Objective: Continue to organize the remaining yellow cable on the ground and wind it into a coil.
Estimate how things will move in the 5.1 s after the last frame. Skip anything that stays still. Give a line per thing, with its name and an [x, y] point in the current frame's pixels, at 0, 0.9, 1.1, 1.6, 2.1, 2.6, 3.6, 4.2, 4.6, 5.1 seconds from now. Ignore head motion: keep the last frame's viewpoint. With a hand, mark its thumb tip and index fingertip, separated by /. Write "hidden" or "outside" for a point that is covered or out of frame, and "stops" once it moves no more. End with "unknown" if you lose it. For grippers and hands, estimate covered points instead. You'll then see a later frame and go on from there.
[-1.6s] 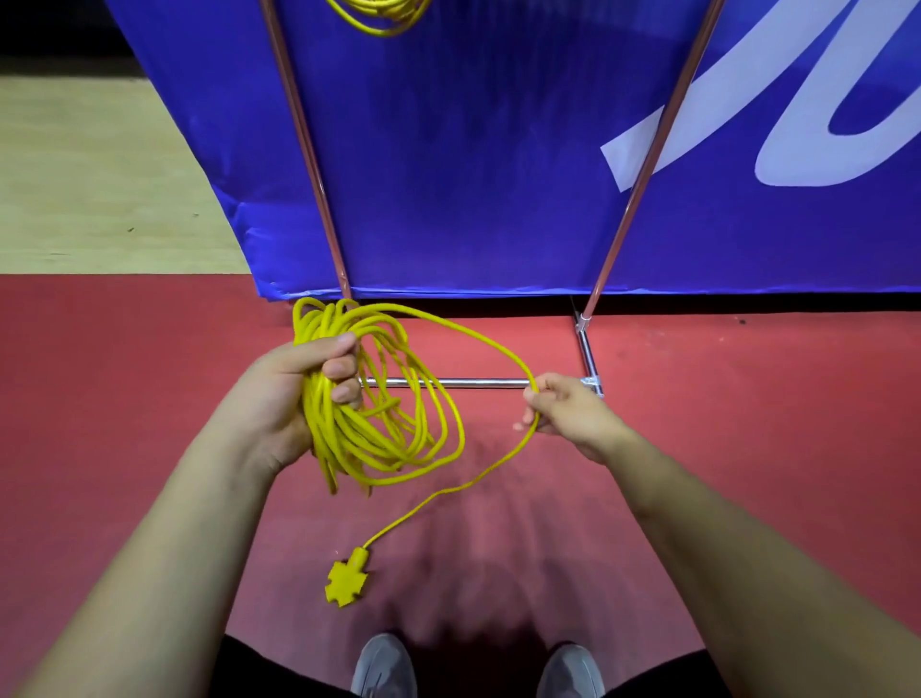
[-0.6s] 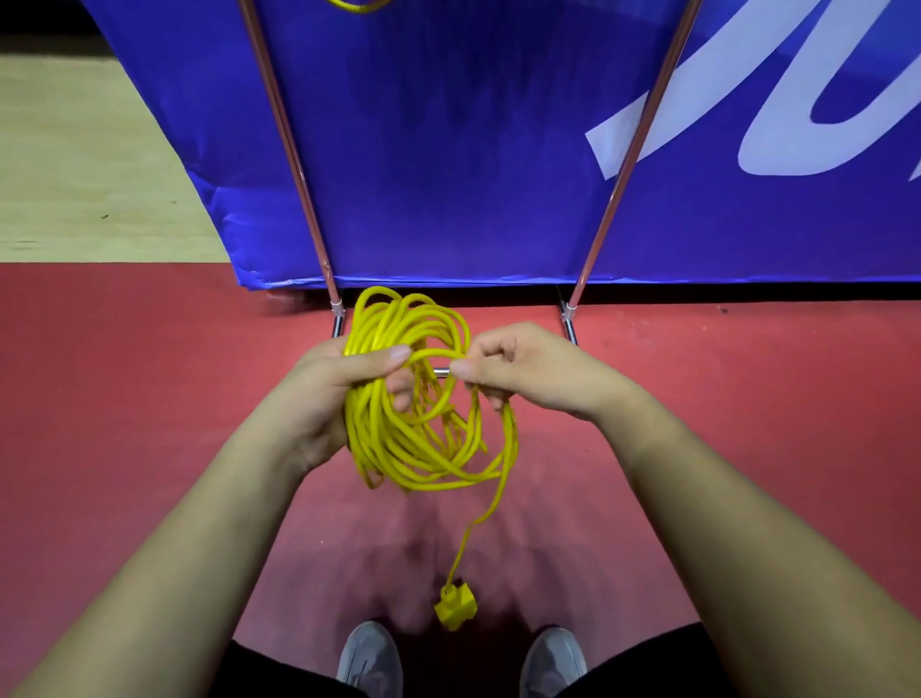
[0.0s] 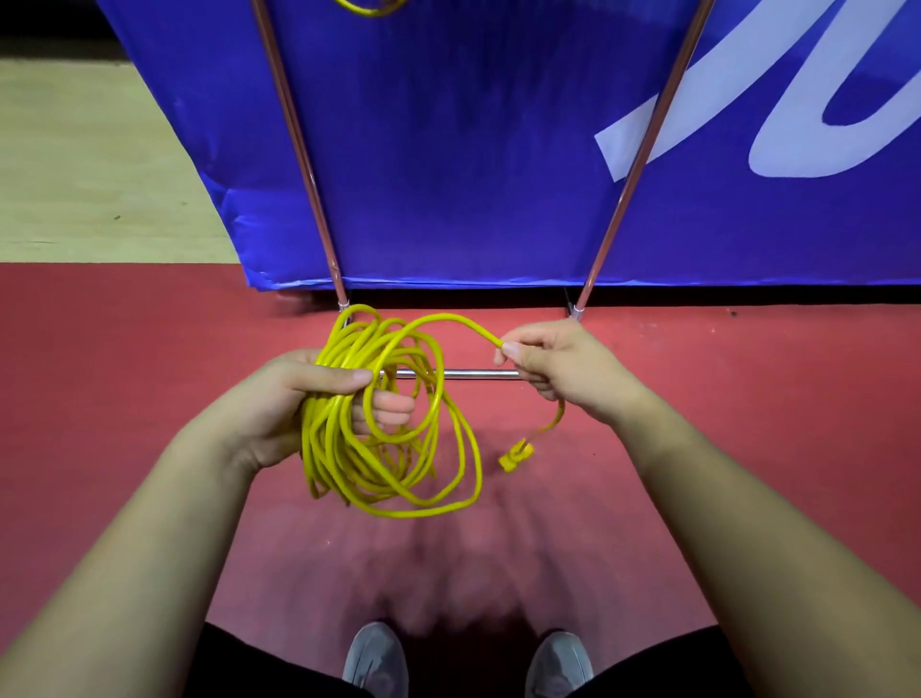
yellow extension cable: [381, 414] [409, 417] [398, 428] [407, 426] [376, 434] [402, 475] [461, 465] [396, 427] [379, 436] [367, 460]
left hand: [378, 397]/[404, 388] [425, 375]/[426, 357] [409, 395]/[410, 399] [425, 399]/[394, 396] [409, 410]/[389, 408] [407, 476]/[412, 472] [428, 411]/[424, 402] [408, 365]/[381, 374] [393, 378]/[374, 385] [392, 409]/[374, 406]
right hand: [504, 345]/[499, 365] [490, 440]/[495, 448] [493, 370]/[503, 369] [445, 396]/[461, 392] [480, 367]/[472, 379] [437, 462]/[408, 339] [506, 395]/[510, 389] [529, 387]/[544, 400] [544, 309]/[553, 299] [525, 292]/[502, 316]

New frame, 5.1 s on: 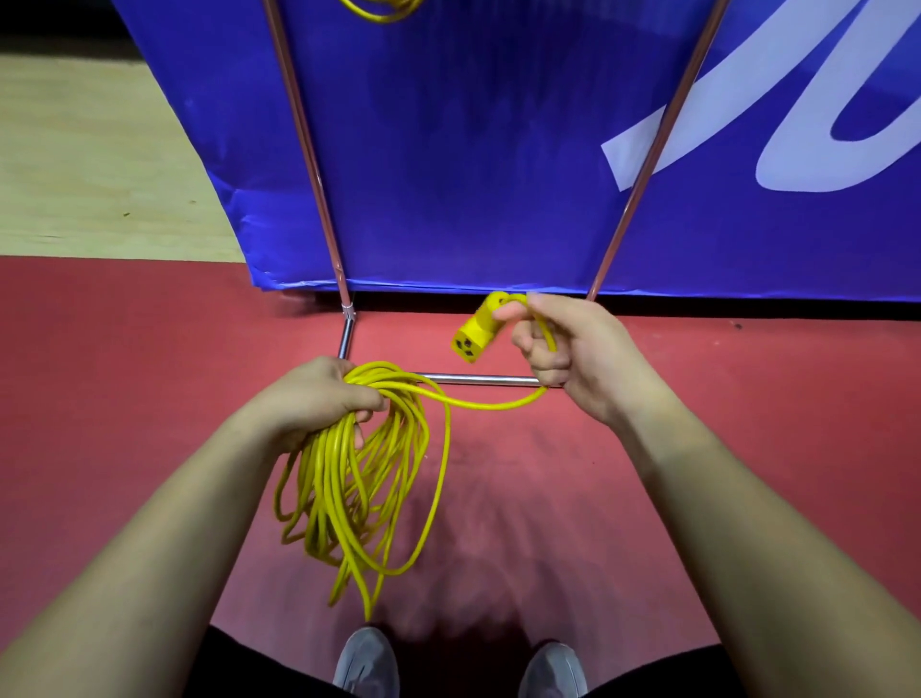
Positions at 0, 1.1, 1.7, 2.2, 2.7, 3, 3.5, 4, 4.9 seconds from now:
yellow extension cable: [363, 463] [387, 440] [399, 423] [390, 420] [408, 418] [402, 440] [399, 454] [419, 448] [442, 399]
left hand: [390, 413]/[372, 409] [390, 352]/[372, 378] [392, 355]/[374, 373] [402, 373]/[388, 373] [404, 354]/[387, 365] [412, 371]/[402, 382] [422, 384]/[403, 400] [426, 365]/[412, 381] [452, 407]/[480, 383]
right hand: [526, 299]/[502, 323] [507, 392]/[511, 420] [450, 382]/[436, 405] [415, 394]/[411, 411] [435, 403]/[445, 399] [434, 446]/[422, 419] [437, 405]/[438, 418] [409, 430]/[410, 431] [439, 364]/[428, 369]

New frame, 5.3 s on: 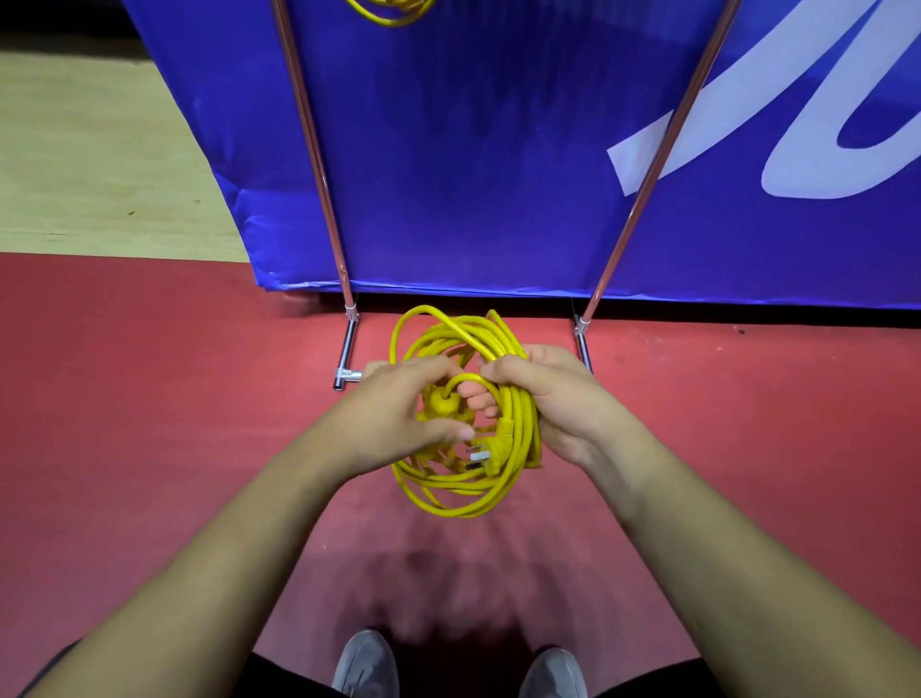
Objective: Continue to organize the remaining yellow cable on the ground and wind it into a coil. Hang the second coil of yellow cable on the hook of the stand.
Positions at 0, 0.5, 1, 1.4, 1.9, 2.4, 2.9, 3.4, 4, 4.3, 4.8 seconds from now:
yellow extension cable: [466, 412] [489, 433] [459, 504] [468, 438] [520, 339] [584, 241] [656, 98] outside outside outside outside
left hand: [476, 424]/[464, 395] [438, 378]/[447, 373] [472, 457]/[492, 397] [468, 390]/[478, 338] [558, 217]/[564, 188] outside [586, 22]/outside outside outside outside outside
right hand: [478, 374]/[470, 376] [501, 433]/[501, 423] [512, 446]/[473, 441] [482, 378]/[489, 365] [610, 234]/[731, 263] [717, 112]/[700, 45] outside outside outside outside outside

